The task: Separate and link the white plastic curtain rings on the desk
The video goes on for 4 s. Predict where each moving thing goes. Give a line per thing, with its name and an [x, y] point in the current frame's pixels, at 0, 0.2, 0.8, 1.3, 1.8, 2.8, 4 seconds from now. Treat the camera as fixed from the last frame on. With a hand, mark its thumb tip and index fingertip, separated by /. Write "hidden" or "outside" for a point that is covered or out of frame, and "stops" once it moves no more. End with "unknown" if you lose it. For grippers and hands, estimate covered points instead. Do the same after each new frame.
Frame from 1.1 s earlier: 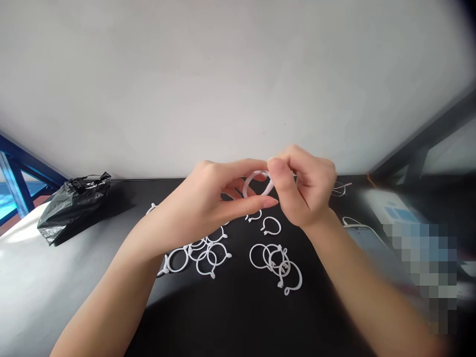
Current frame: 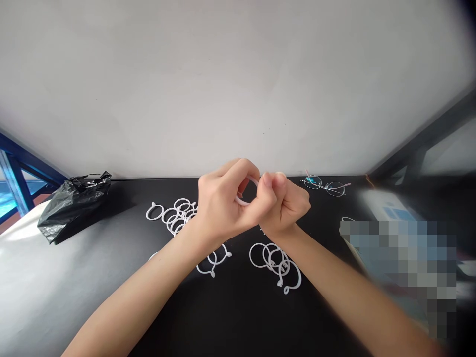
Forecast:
white plastic curtain ring: [248, 193] [249, 193] [227, 176] [215, 195] [209, 205] hidden hidden
white plastic curtain ring: [255, 211] [255, 211] [255, 211] [255, 211] [258, 213] [258, 180] [274, 162]
left hand: [275, 172]/[254, 195] [271, 175]/[257, 198] [247, 169]/[229, 189] [230, 202]/[214, 198] [216, 220]/[214, 207] [258, 180]/[258, 175] [263, 175]/[256, 181]
right hand: [268, 179]/[253, 198] [269, 175]/[256, 196] [240, 166]/[248, 191] [246, 206]/[245, 200] [256, 210]/[248, 208] [245, 181]/[247, 176] [251, 158]/[248, 158]

